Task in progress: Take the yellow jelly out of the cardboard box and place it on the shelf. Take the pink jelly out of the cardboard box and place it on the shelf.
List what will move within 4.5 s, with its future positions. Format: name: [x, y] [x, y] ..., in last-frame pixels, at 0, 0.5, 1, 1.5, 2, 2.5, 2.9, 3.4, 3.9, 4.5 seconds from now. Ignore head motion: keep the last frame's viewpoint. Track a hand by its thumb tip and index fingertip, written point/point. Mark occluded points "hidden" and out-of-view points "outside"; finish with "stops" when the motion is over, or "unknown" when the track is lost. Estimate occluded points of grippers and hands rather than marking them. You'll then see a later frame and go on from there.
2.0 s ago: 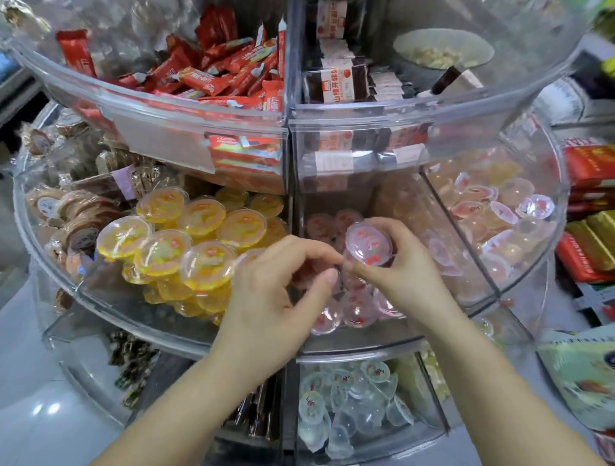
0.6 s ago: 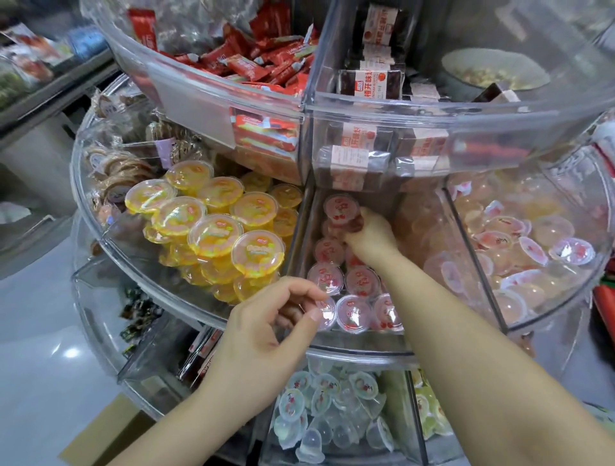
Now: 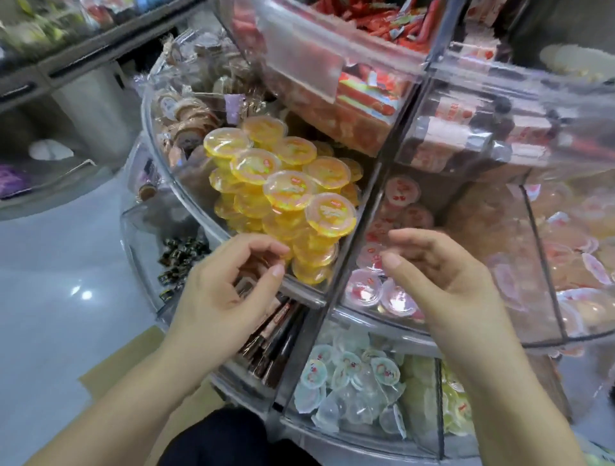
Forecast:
open cardboard box: [154, 394] [154, 394] [162, 390] [170, 408] outside outside stops
pink jelly cup: hidden hidden hidden hidden hidden hidden hidden outside outside [454, 250]
pink jelly cup: hidden hidden hidden hidden hidden hidden hidden outside outside [537, 277]
left hand: [281, 267]/[291, 251] [54, 432]/[47, 417] [129, 445]/[117, 441] outside outside outside outside outside outside/[346, 434] [479, 272]/[451, 233]
right hand: [379, 257]/[384, 238] [114, 406]/[108, 397] [195, 378]/[204, 359] [217, 394]/[212, 394] [256, 430]/[255, 432] [252, 462]/[245, 454] outside outside outside/[419, 444] [484, 288]/[504, 251]

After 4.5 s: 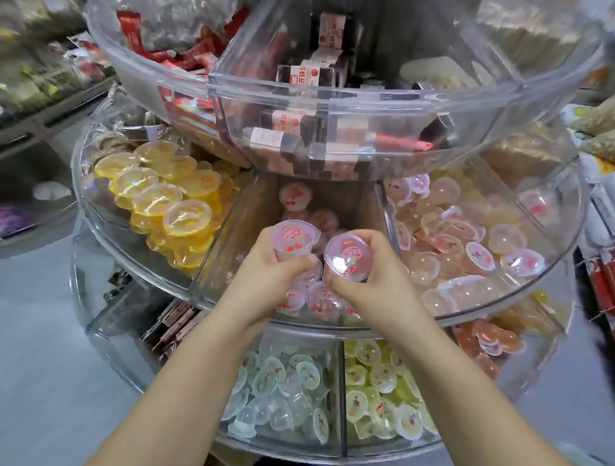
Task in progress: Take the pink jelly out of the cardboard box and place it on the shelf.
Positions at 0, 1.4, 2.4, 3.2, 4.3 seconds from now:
pink jelly cup: [293, 239] [328, 205] stops
pink jelly cup: [348, 257] [343, 248] [281, 217] stops
left hand: [319, 258]/[303, 225] [324, 223]/[324, 188] [281, 252]/[284, 216] [113, 411]/[116, 397] outside
right hand: [321, 272]/[340, 237] [323, 261]/[343, 236] [281, 235]/[277, 226] [153, 385]/[137, 384] outside

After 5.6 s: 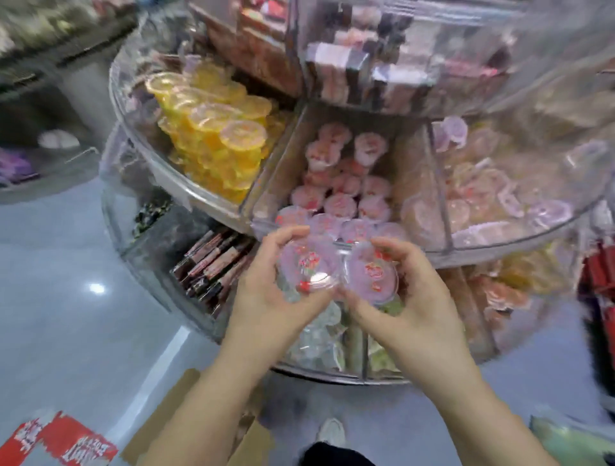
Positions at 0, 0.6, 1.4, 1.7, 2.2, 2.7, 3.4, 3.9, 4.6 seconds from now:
pink jelly cup: [309, 264] [359, 168] [360, 146] [360, 146] [355, 159] [355, 147] [363, 159] [359, 155] [355, 159]
pink jelly cup: [371, 276] [390, 202] [387, 187] [378, 185] [385, 178] [383, 175] [388, 169] stops
left hand: [339, 288]/[316, 234] [366, 182]/[369, 146] [356, 201]/[377, 168] [370, 199]/[380, 158] [349, 175]/[360, 152] [351, 177]/[379, 162] [362, 165]/[367, 143] [363, 162]/[367, 157] [186, 305]/[186, 289]
right hand: [338, 297]/[360, 245] [374, 202]/[394, 169] [360, 182]/[397, 171] [357, 185]/[379, 150] [366, 179]/[399, 153] [376, 178]/[406, 148] [396, 199]/[393, 156] [393, 200]/[387, 151] [239, 299]/[213, 289]

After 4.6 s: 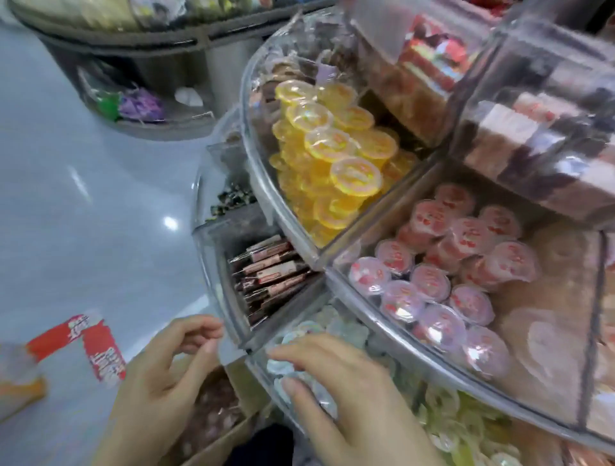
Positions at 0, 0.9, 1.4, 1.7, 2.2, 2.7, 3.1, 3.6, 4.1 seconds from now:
pink jelly cup: hidden hidden [183, 415] [128, 433] [170, 424] [508, 312] [453, 262] [432, 261] [434, 251]
pink jelly cup: hidden hidden [211, 421] [156, 421] [240, 464] [548, 353] [485, 287] [469, 284] [461, 275]
left hand: [223, 340]/[229, 323] [194, 422]/[189, 412] [195, 417]/[185, 414] [152, 440]/[145, 422] [245, 415]/[236, 357] [490, 335]/[491, 282] [448, 295]/[450, 246] [423, 290]/[425, 239] [393, 273]/[418, 247]
right hand: [278, 380]/[256, 352] [211, 423]/[219, 407] [208, 418]/[220, 408] [171, 409]/[170, 421] [259, 456]/[246, 392] [497, 365]/[508, 327] [447, 294]/[463, 275] [433, 287]/[467, 276] [427, 287]/[444, 268]

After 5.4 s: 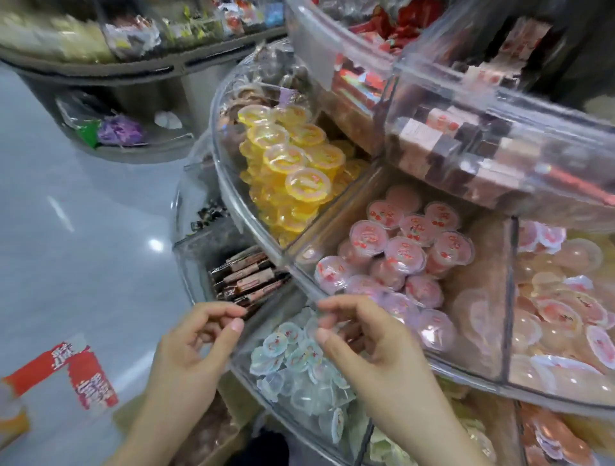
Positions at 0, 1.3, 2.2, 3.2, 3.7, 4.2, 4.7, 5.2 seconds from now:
pink jelly cup: hidden hidden [178, 447] [343, 391] [433, 287] [447, 275] [438, 280] [440, 275]
pink jelly cup: hidden hidden [203, 435] [435, 441] [497, 328] [474, 314] [447, 317] [452, 312]
left hand: [244, 322]/[249, 313] [207, 430]/[195, 421] [177, 449]/[180, 441] [354, 441]/[361, 354] [469, 317]/[472, 282] [451, 297]/[464, 256] [417, 287]/[458, 263] [418, 285]/[454, 256]
right hand: [309, 333]/[309, 309] [221, 425]/[224, 425] [200, 431]/[202, 425] outside/[410, 405] [455, 329]/[497, 300] [437, 310]/[493, 286] [419, 321]/[456, 293] [415, 312]/[458, 281]

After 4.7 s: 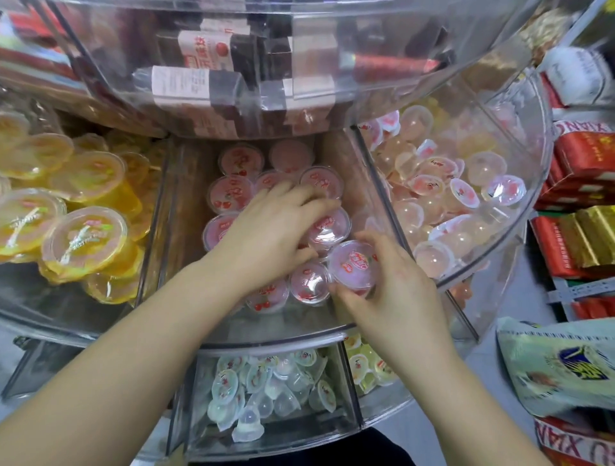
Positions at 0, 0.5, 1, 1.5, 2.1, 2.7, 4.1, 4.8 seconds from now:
pink jelly cup: [354, 266] [355, 260] [256, 275] [204, 278] [249, 308] [212, 284] stops
left hand: [313, 249]/[334, 199] [312, 250]/[327, 197] [241, 293]/[240, 230] [212, 325]/[227, 261] [188, 316]/[215, 278] [194, 322]/[213, 279] [214, 306]/[220, 292] [213, 304]/[221, 294]
right hand: [333, 287]/[348, 237] [325, 283]/[343, 225] [244, 305]/[240, 254] [198, 306]/[216, 274] [257, 298]/[262, 312] [232, 278]/[230, 285] [270, 295]/[232, 297] [308, 289]/[317, 300]

